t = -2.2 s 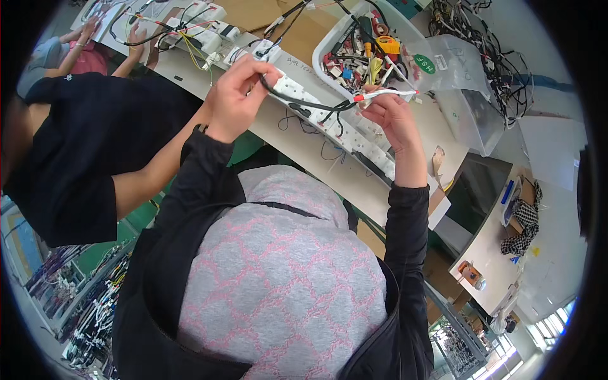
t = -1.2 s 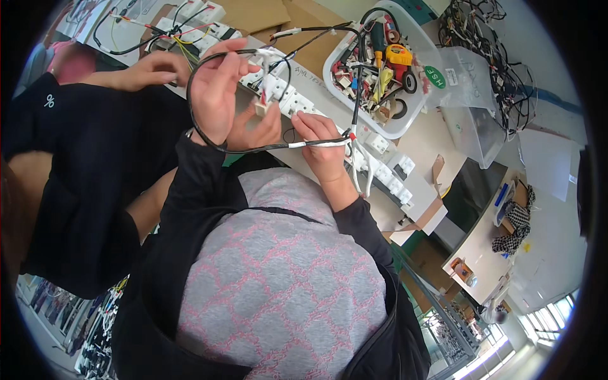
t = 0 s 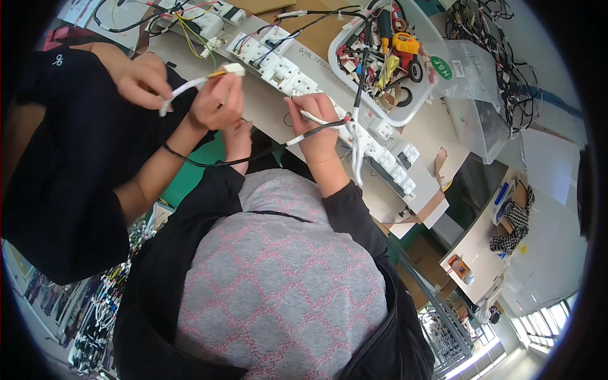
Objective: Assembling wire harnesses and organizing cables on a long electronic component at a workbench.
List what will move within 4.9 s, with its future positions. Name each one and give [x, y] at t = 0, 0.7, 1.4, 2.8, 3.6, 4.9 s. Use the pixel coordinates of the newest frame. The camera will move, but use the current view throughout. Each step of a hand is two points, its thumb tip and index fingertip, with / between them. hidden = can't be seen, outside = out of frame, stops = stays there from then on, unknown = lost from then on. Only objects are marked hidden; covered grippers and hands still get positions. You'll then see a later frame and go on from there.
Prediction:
black wire harness with white sleeves and red tape: [353, 116] [363, 91] [358, 90] [360, 116] [340, 90] [333, 87]
left hand: [250, 121]/[251, 125] [265, 97]/[265, 90] [252, 122]/[255, 116] [377, 196]/[379, 189] [367, 135]/[375, 132] [368, 135]/[373, 127]
right hand: [288, 102]/[297, 100] [296, 99]/[301, 93] [296, 101]/[303, 95] [392, 185]/[378, 159] [388, 140]/[389, 132] [388, 144]/[388, 131]

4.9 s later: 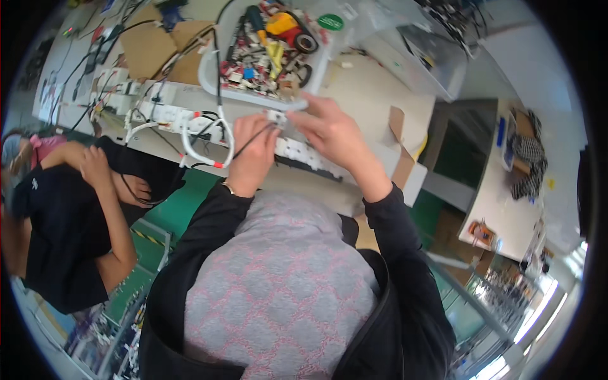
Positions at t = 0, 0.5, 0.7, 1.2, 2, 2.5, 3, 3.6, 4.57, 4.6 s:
black wire harness with white sleeves and red tape: [219, 112] [227, 114] [227, 114] [216, 146] [190, 142] [195, 112] [195, 140] [176, 232] [292, 208] [292, 210]
white plastic bin of tools and connectors: [268, 52] [268, 52] [268, 52] [268, 52] [268, 52] [268, 52] [260, 48] [269, 33] [524, 192] [521, 192]
left hand: [278, 135]/[276, 126] [217, 191]/[220, 188] [215, 141]/[204, 129] [166, 146]/[123, 128] [173, 177]/[176, 155] [102, 84]/[114, 75] [101, 136]/[115, 131] [84, 244]/[92, 247] [161, 337]/[178, 328] [163, 337]/[181, 328]
right hand: [306, 133]/[296, 120] [373, 178]/[384, 172] [276, 155]/[299, 110] [222, 169]/[211, 151] [263, 192]/[266, 177] [257, 210]/[257, 192] [286, 6]/[283, 11] [329, 46]/[327, 44] [513, 203]/[512, 200] [512, 205]/[511, 202]

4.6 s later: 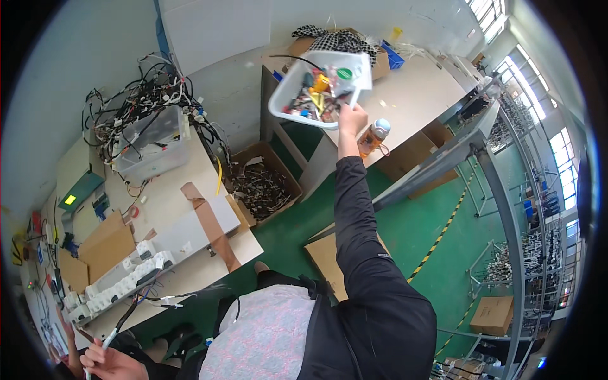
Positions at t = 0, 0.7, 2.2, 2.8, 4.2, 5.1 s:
black wire harness with white sleeves and red tape: [139, 300] [197, 280] outside outside hidden hidden
white plastic bin of tools and connectors: [318, 91] [344, 104] [332, 114] stops
left hand: [87, 365]/[94, 362] [111, 330]/[125, 332] [215, 358]/[187, 350] unknown
right hand: [346, 105]/[346, 104] [354, 120]/[353, 127] outside outside outside [128, 333]/[108, 323]

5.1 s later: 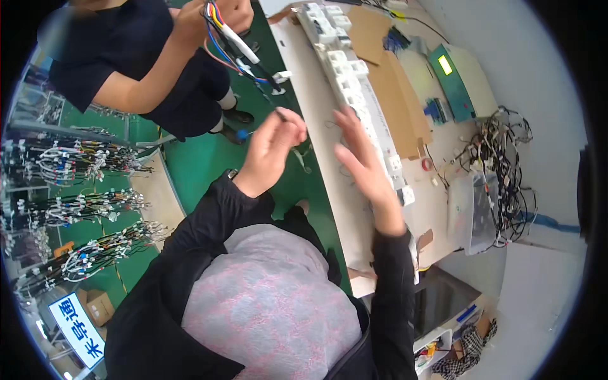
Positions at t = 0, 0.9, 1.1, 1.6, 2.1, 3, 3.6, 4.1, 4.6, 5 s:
black wire harness with blue connector: [283, 118] [433, 104] [452, 123] [463, 114] [374, 77] [380, 69] [366, 87] [404, 85] [397, 89] [395, 85]
left hand: [287, 126]/[299, 131] [383, 84]/[397, 111] [388, 98]/[406, 102] [399, 109]/[408, 97] [295, 99]/[293, 95] [298, 148]/[303, 153] [333, 105]/[325, 119] [372, 60]/[369, 76] [383, 63]/[382, 76] [346, 113]/[359, 93]
right hand: [331, 156]/[342, 111] [400, 159]/[382, 165] [405, 155]/[389, 155] [421, 110]/[415, 108] [337, 62]/[336, 56] [338, 71]/[345, 67] [334, 158]/[348, 150] [425, 182]/[427, 180] [357, 131]/[358, 117] [364, 109]/[363, 95]

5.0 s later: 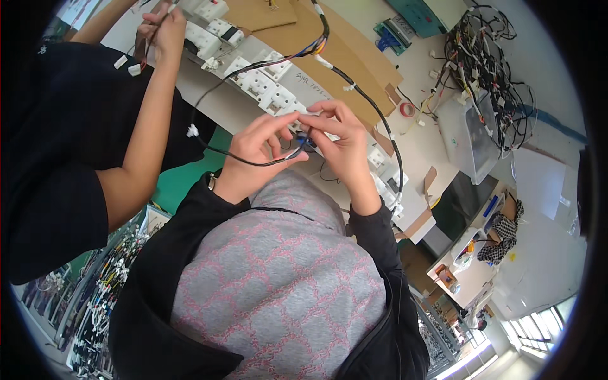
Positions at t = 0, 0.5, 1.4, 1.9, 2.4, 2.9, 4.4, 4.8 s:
left hand: [296, 156]/[296, 119] [251, 116]/[247, 106] [242, 101]/[228, 93] [260, 93]/[247, 79] [273, 87]/[264, 73] [273, 84]/[268, 69] [238, 119]/[247, 94] [242, 116]/[251, 90]
right hand: [313, 129]/[302, 116] [279, 100]/[286, 92] [258, 115]/[249, 101] [272, 98]/[277, 83] [291, 81]/[283, 72] [335, 120]/[328, 112] [399, 218]/[399, 212] [353, 227]/[363, 221]

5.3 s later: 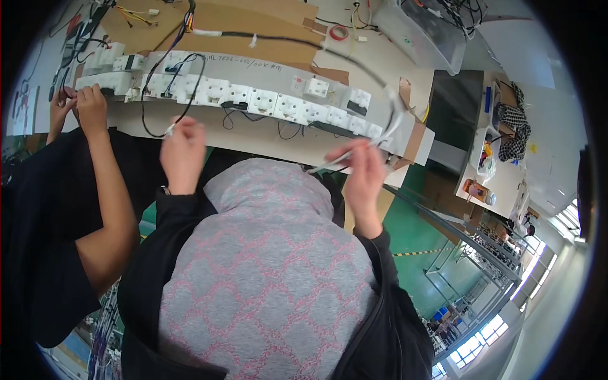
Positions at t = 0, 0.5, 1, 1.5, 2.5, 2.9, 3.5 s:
black wire harness with blue connector: [275, 39] [275, 33] [277, 51] [258, 44] [192, 27] [184, 32] [219, 28]
left hand: [200, 133]/[190, 123] [224, 118]/[232, 138] [203, 110]/[211, 130] [224, 140]/[229, 137] [201, 162]/[192, 164] [179, 123]/[174, 132] [160, 130]/[171, 131]
right hand: [359, 144]/[345, 146] [398, 119]/[402, 112] [353, 157]/[362, 165] [290, 134]/[284, 130] [226, 106]/[227, 103] stops

